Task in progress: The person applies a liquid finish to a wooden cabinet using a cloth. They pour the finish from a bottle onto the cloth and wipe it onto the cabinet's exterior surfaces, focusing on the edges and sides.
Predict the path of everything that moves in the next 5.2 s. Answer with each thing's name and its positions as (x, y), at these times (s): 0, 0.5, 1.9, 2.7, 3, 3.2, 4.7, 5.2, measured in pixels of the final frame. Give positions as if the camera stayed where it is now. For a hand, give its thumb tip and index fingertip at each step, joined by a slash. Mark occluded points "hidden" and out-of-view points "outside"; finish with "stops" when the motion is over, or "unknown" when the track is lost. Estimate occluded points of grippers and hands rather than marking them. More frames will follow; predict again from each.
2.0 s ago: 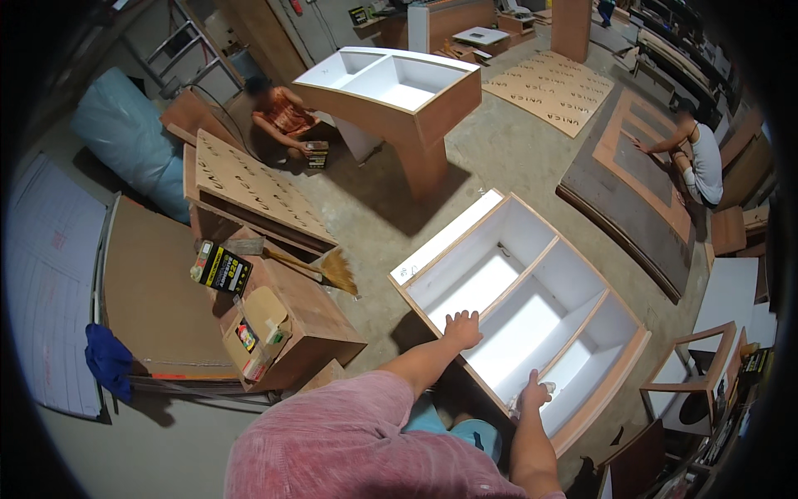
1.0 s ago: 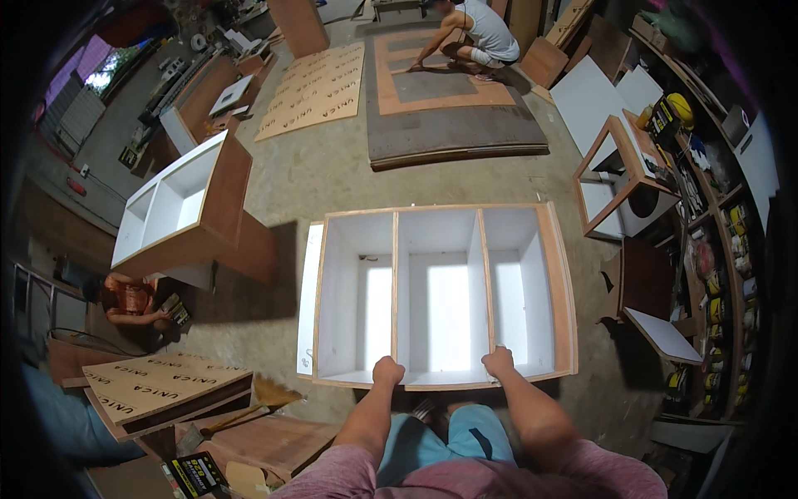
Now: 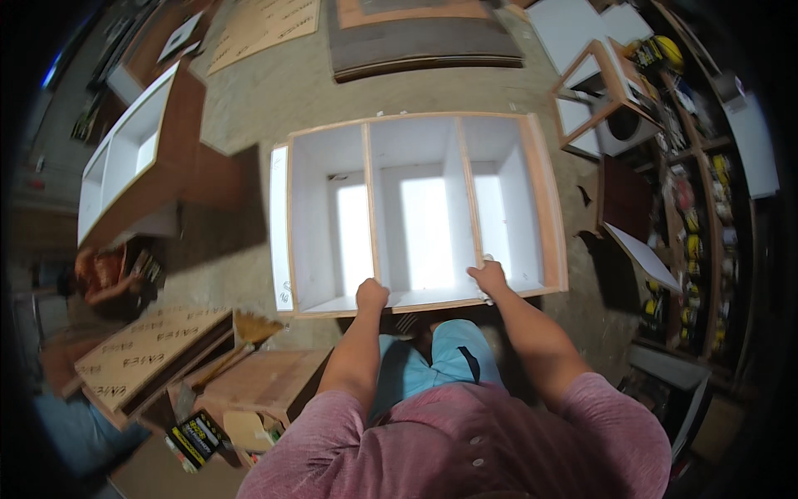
crumpled white cloth: (487, 262) (574, 341) (682, 195) (634, 63) (625, 64) (628, 70) hidden hidden
plastic bottle of yellow liquid: (629, 47) (629, 47) (629, 47) (629, 47) (629, 47) (629, 47) outside (503, 9)
dark flat square scraper: hidden hidden (651, 106) (651, 106) (651, 106) (651, 106) (621, 27) outside
left hand: (383, 291)/(376, 291) (388, 280)/(363, 263) (690, 200)/(689, 187) (554, 37)/(550, 37) (555, 6)/(549, 6) (566, 1)/(558, 0) (579, 3)/outside (515, 15)/(496, 15)
right hand: (471, 271)/(481, 270) (582, 348)/(599, 325) (687, 200)/(684, 195) (642, 67)/(644, 65) (621, 68)/(622, 67) (633, 92)/(635, 93) (632, 28)/(621, 25) outside

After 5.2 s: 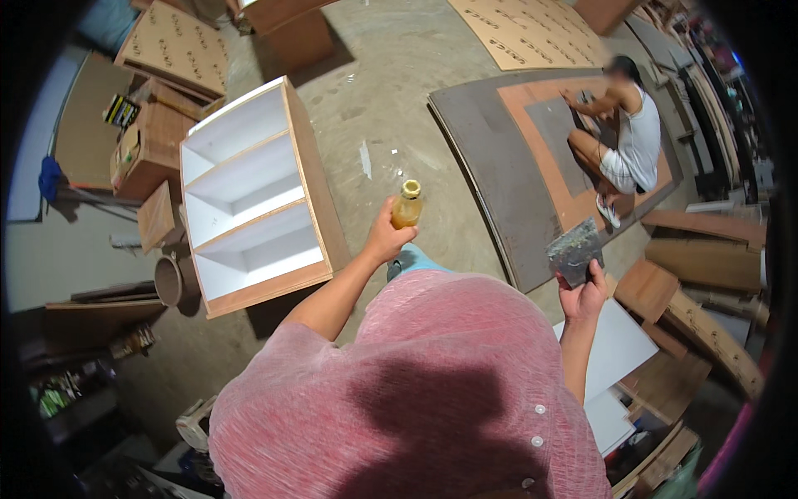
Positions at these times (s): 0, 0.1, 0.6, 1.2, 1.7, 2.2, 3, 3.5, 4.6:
plastic bottle of yellow liquid: (407, 207) (386, 200) (323, 190) (326, 167) (331, 166) (326, 148) (309, 137) (317, 138) (310, 143)
dark flat square scraper: (575, 252) (560, 217) (419, 112) (359, 78) (331, 132) (328, 127) (322, 116) (328, 121) (316, 119)
left hand: (416, 229)/(409, 203) (397, 219)/(389, 198) (349, 195)/(332, 189) (345, 167)/(327, 169) (343, 170)/(330, 174) (337, 153)/(321, 156) (320, 144)/(307, 143) (323, 146)/(307, 146) (317, 140)/(307, 145)
right hand: (594, 263)/(586, 248) (582, 222)/(570, 208) (433, 103)/(421, 102) (363, 70)/(356, 77) (330, 127)/(328, 134) (324, 122)/(319, 129) (317, 109)/(313, 114) (325, 117)/(321, 122) (312, 116)/(309, 119)

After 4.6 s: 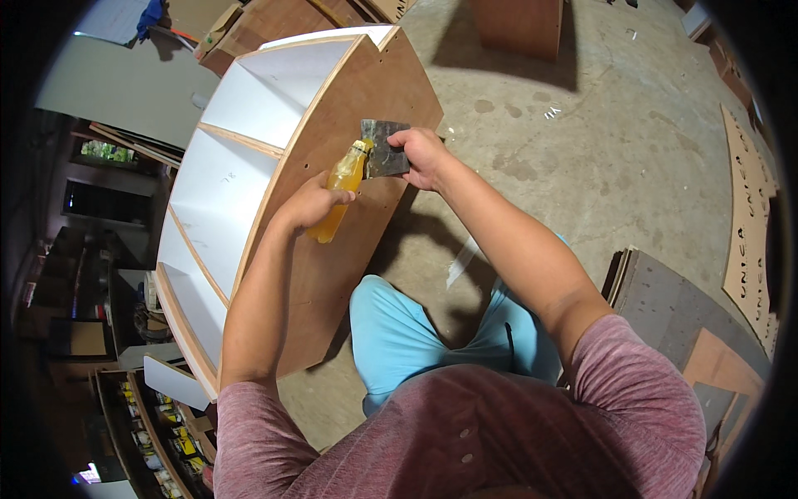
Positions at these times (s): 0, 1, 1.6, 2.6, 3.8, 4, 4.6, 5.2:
plastic bottle of yellow liquid: (339, 190) (344, 201) (344, 199) (223, 215) (221, 208) (220, 210) (206, 214) (185, 284)
dark flat square scraper: (385, 148) (385, 158) (392, 156) (370, 132) (361, 135) (340, 151) (318, 215) (301, 271)
left hand: (353, 194)/(344, 184) (349, 220)/(339, 201) (350, 215)/(334, 205) (215, 225)/(227, 189) (205, 216)/(227, 185) (204, 213)/(226, 184) (191, 213)/(209, 189) (179, 288)/(182, 266)
right hand: (391, 136)/(386, 137) (386, 147)/(377, 148) (399, 140)/(388, 140) (378, 154)/(369, 122) (367, 164)/(362, 128) (340, 171)/(337, 131) (332, 272)/(311, 245) (307, 288)/(296, 256)

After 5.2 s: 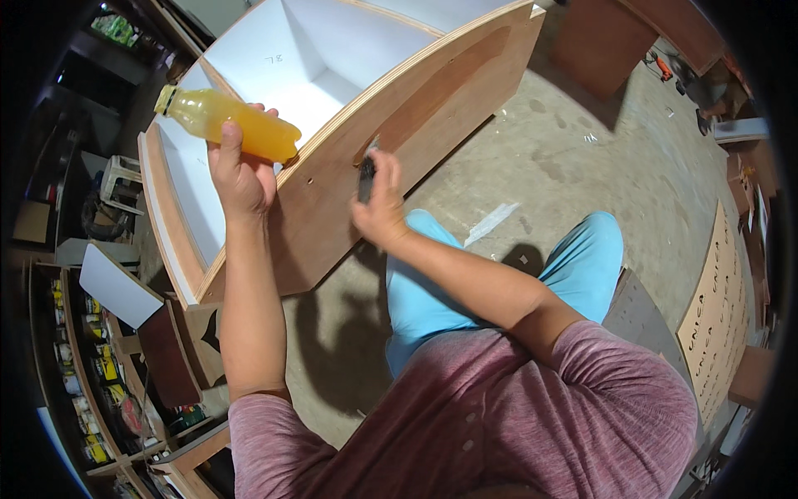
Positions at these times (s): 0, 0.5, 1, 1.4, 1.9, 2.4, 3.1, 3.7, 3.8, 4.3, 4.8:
plastic bottle of yellow liquid: (231, 124) (241, 124) (240, 122) (246, 120) (258, 110) (462, 148) (476, 113) (477, 108) (477, 106) (489, 95) (502, 83)
dark flat square scraper: (368, 172) (400, 174) (448, 52) (476, 80) (507, 96) (516, 125) (517, 130) (517, 127) (519, 126) (531, 118) (530, 114)
left hand: (227, 122)/(234, 102) (232, 122)/(243, 103) (234, 120)/(242, 100) (242, 119)/(246, 101) (274, 111)/(259, 88) (464, 170)/(447, 139) (454, 125)/(457, 97) (453, 116)/(458, 91) (456, 117)/(460, 90) (476, 110)/(468, 86) (489, 83)/(479, 73)
right hand: (362, 194)/(373, 152) (407, 199)/(401, 159) (434, 72)/(454, 47) (457, 88)/(468, 69) (514, 102)/(505, 83) (529, 124)/(517, 113) (532, 125)/(520, 118) (531, 122)/(517, 117) (533, 121)/(518, 116) (544, 114)/(532, 107) (543, 111)/(531, 102)

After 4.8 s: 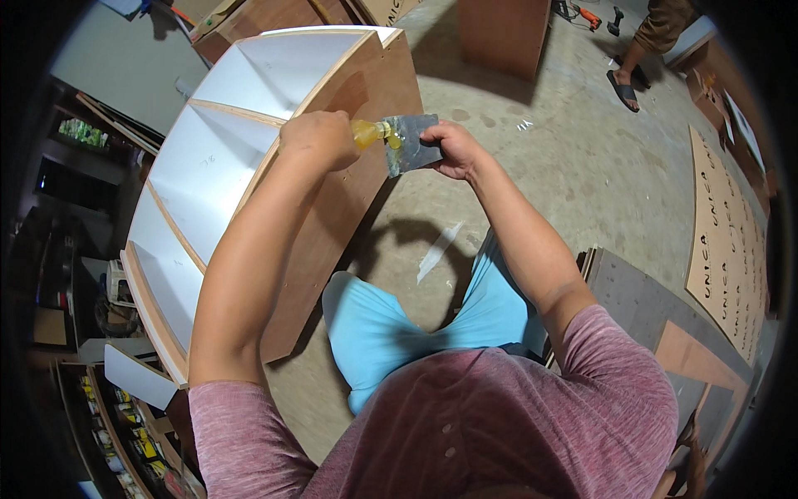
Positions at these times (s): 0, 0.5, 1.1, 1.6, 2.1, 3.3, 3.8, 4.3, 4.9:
plastic bottle of yellow liquid: (359, 133) (363, 74) (358, 65) (282, 71) (206, 134) (213, 153) (213, 151) (216, 149) (217, 144)
dark flat square scraper: (411, 143) (416, 79) (418, 36) (424, 67) (353, 98) (389, 55) (392, 42) (396, 42) (403, 41)
left hand: (342, 142)/(338, 133) (355, 96)/(338, 77) (370, 95)/(345, 72) (299, 67)/(282, 63) (222, 133)/(207, 125) (230, 149)/(214, 148) (230, 149)/(213, 148) (234, 148)/(216, 145) (236, 146)/(218, 143)
right hand: (423, 134)/(410, 130) (427, 65)/(406, 64) (437, 24)/(411, 26) (434, 62)/(423, 61) (352, 113)/(359, 83) (387, 50)/(385, 46) (392, 46)/(393, 42) (394, 44)/(389, 40) (402, 48)/(394, 37)

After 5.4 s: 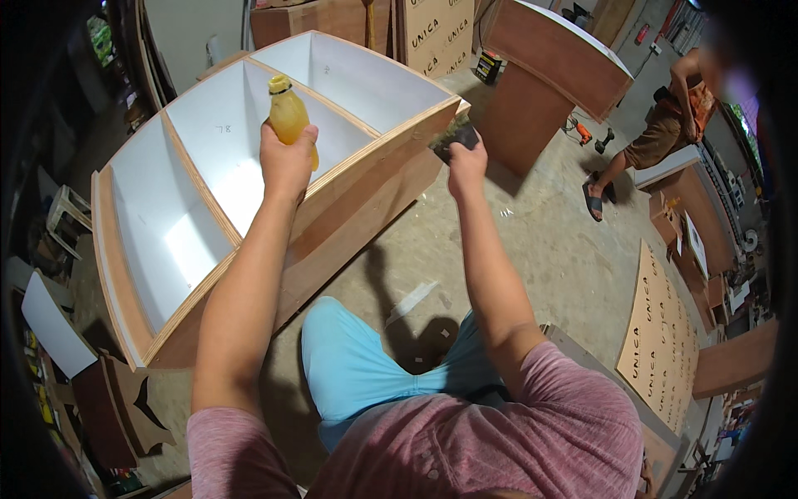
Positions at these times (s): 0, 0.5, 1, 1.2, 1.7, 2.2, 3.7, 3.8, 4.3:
plastic bottle of yellow liquid: (289, 120) (287, 120) (284, 121) (295, 118) (290, 120) (291, 119) (170, 201) (171, 197) (162, 206)
dark flat square scraper: (454, 138) (437, 137) (416, 160) (462, 151) (448, 145) (397, 156) (342, 203) (380, 187) (325, 216)
right hand: (452, 143)/(459, 123) (431, 136)/(433, 121) (414, 174)/(424, 141) (461, 158)/(466, 136) (444, 155)/(451, 133) (386, 166)/(400, 135) (335, 220)/(355, 183) (371, 199)/(391, 173) (323, 237)/(336, 195)

